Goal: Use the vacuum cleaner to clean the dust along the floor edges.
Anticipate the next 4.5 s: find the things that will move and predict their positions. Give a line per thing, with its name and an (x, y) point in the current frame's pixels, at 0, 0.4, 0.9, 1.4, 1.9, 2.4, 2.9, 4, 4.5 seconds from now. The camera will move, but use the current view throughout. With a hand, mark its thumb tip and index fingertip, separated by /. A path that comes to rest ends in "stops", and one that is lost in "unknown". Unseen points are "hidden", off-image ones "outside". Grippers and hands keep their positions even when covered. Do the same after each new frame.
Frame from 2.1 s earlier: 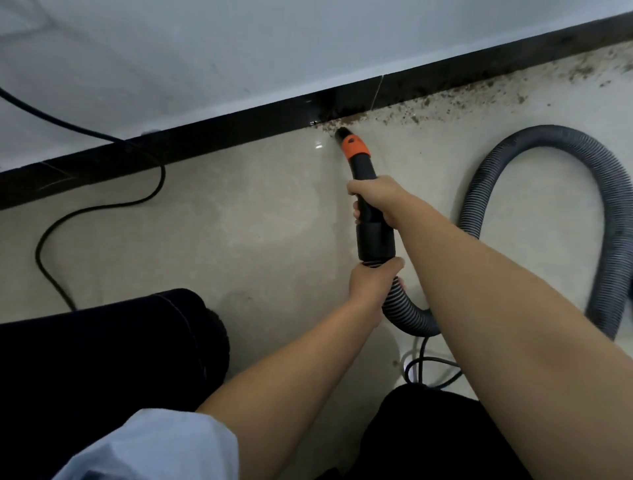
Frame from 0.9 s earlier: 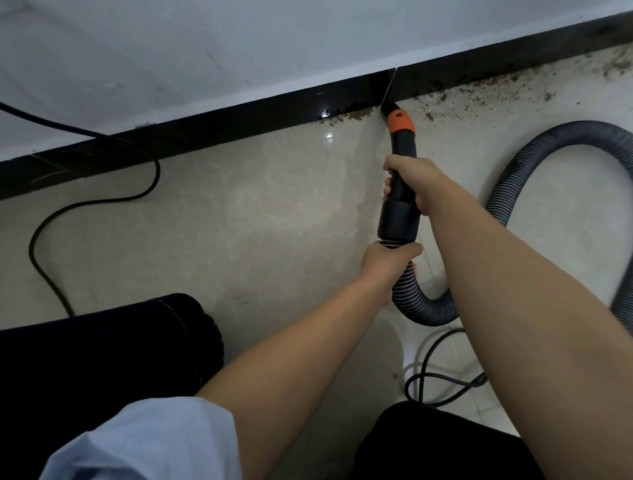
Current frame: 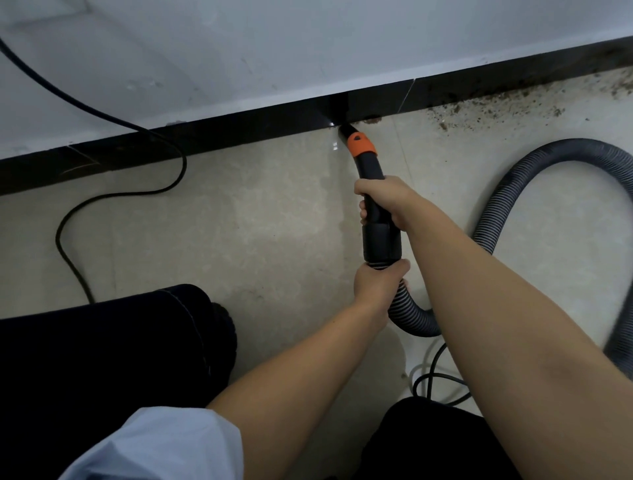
vacuum hose with black and orange nozzle: (378, 214) (393, 205) (381, 207) (346, 222) (456, 247) (483, 252) (479, 220) (533, 188) (494, 210)
left hand: (407, 268)/(402, 266) (411, 260)/(403, 259) (405, 260)/(400, 262) (380, 267)/(375, 267) (463, 309)/(457, 308) (495, 322)/(474, 314) (480, 285)/(467, 281) (531, 242)/(521, 236) (504, 268)/(495, 265)
right hand: (355, 195)/(361, 193) (375, 183)/(381, 182) (360, 187)/(367, 185) (322, 201)/(328, 199) (440, 222)/(448, 223) (469, 225)/(470, 227) (464, 195)/(467, 199) (520, 165)/(524, 167) (480, 181)/(488, 182)

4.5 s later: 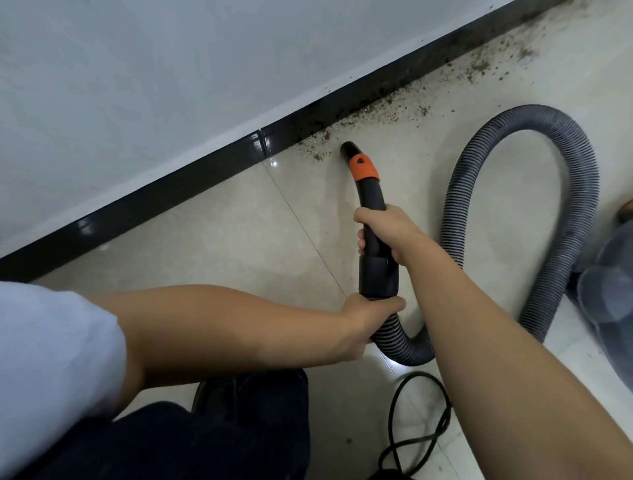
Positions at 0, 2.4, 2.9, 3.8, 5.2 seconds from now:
vacuum hose with black and orange nozzle: (377, 247) (332, 236) (362, 200) (427, 244) (419, 208)
left hand: (404, 305)/(397, 302) (359, 283)/(354, 286) (380, 256)/(376, 258) (438, 307)/(430, 303) (424, 267)/(418, 262)
right hand: (355, 221)/(361, 221) (312, 208)/(319, 206) (347, 173)/(355, 174) (408, 217)/(414, 217) (406, 186)/(412, 186)

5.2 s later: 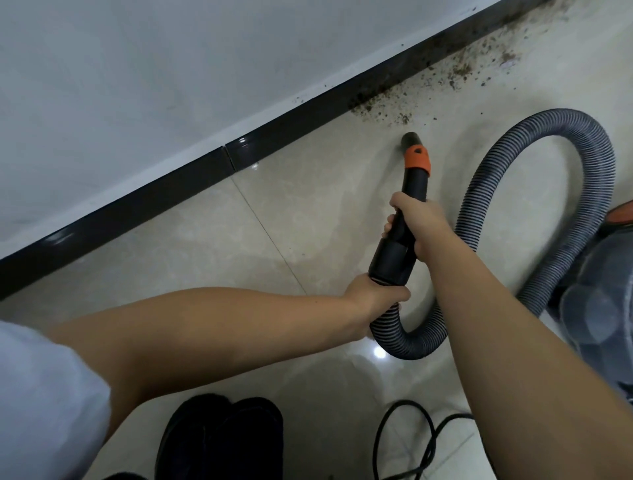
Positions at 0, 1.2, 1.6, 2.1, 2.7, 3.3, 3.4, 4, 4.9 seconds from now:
vacuum hose with black and orange nozzle: (402, 233) (588, 361) hidden hidden hidden hidden hidden hidden hidden
left hand: (407, 296)/(400, 291) outside/(572, 473) unknown
right hand: (387, 207)/(393, 207) (567, 256)/(624, 252) unknown

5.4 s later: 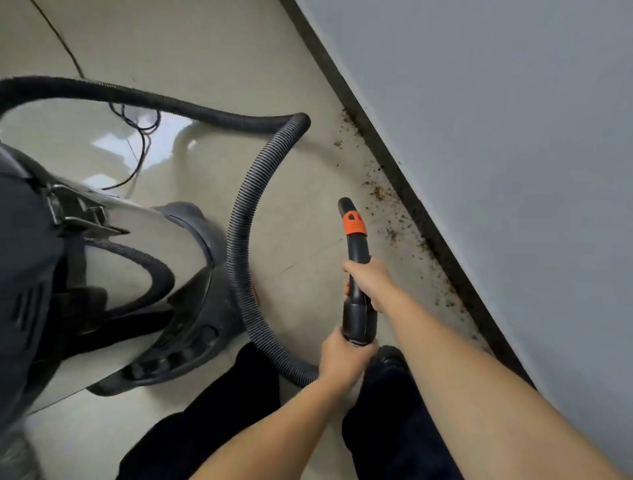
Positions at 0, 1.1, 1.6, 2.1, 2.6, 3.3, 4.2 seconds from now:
vacuum hose with black and orange nozzle: (359, 295) (336, 266) (374, 279) (344, 247) (334, 216) (347, 214) (364, 257)
left hand: (377, 342)/(364, 333) (351, 299)/(343, 293) (375, 318)/(368, 309) (350, 285)/(346, 282) (342, 254)/(339, 251) (354, 252)/(350, 250) (364, 298)/(359, 291)
right hand: (344, 271)/(349, 269) (321, 250)/(324, 248) (365, 260)/(369, 260) (335, 230)/(338, 229) (325, 200)/(327, 200) (337, 199)/(340, 197) (356, 240)/(360, 239)

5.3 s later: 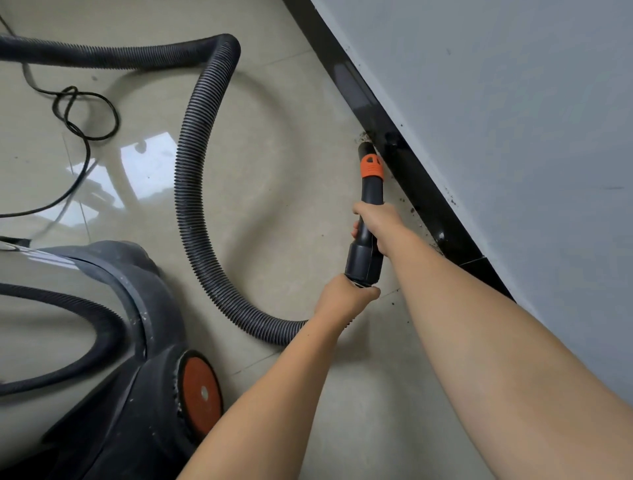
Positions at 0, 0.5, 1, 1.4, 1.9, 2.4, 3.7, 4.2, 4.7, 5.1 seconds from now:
vacuum hose with black and orange nozzle: (366, 240) (359, 219) (372, 261) (391, 302) (414, 352) (407, 320) (394, 392) (396, 464) outside outside
left hand: (377, 293)/(371, 289) (365, 271)/(358, 270) (373, 320)/(365, 315) (389, 369)/(378, 362) (411, 431)/(397, 415) (416, 394)/(408, 384) unknown
right hand: (353, 215)/(357, 214) (348, 196)/(352, 196) (364, 236)/(370, 234) (382, 272)/(389, 273) (404, 321)/(412, 319) (385, 291)/(392, 292) (378, 365)/(383, 358) (377, 430)/(386, 422) (369, 473)/(375, 466) outside

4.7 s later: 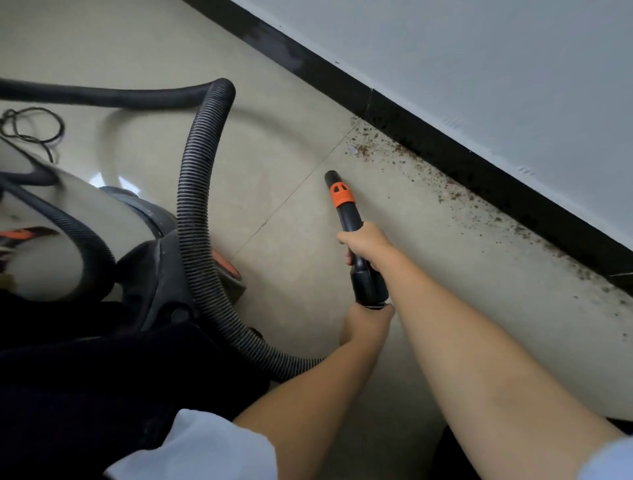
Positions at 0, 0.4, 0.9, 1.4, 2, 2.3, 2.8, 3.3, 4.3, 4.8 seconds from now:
vacuum hose with black and orange nozzle: (361, 259) (385, 289) (380, 262) (355, 229) (388, 244) (371, 232) (347, 209) (378, 223) (346, 196) (367, 206)
left hand: (386, 309)/(379, 309) (392, 347)/(383, 342) (390, 317)/(380, 311) (372, 277)/(361, 270) (376, 302)/(367, 290) (369, 287)/(359, 280) (348, 258)/(338, 255) (369, 278)/(362, 271) (344, 243)/(336, 238) (361, 257)/(352, 250)
right hand: (342, 240)/(345, 238) (373, 266)/(378, 264) (369, 243)/(372, 240) (343, 209)/(348, 206) (383, 225)/(389, 226) (362, 211)/(369, 211) (338, 189)/(344, 188) (372, 205)/(379, 205) (338, 175)/(344, 175) (359, 186)/(365, 186)

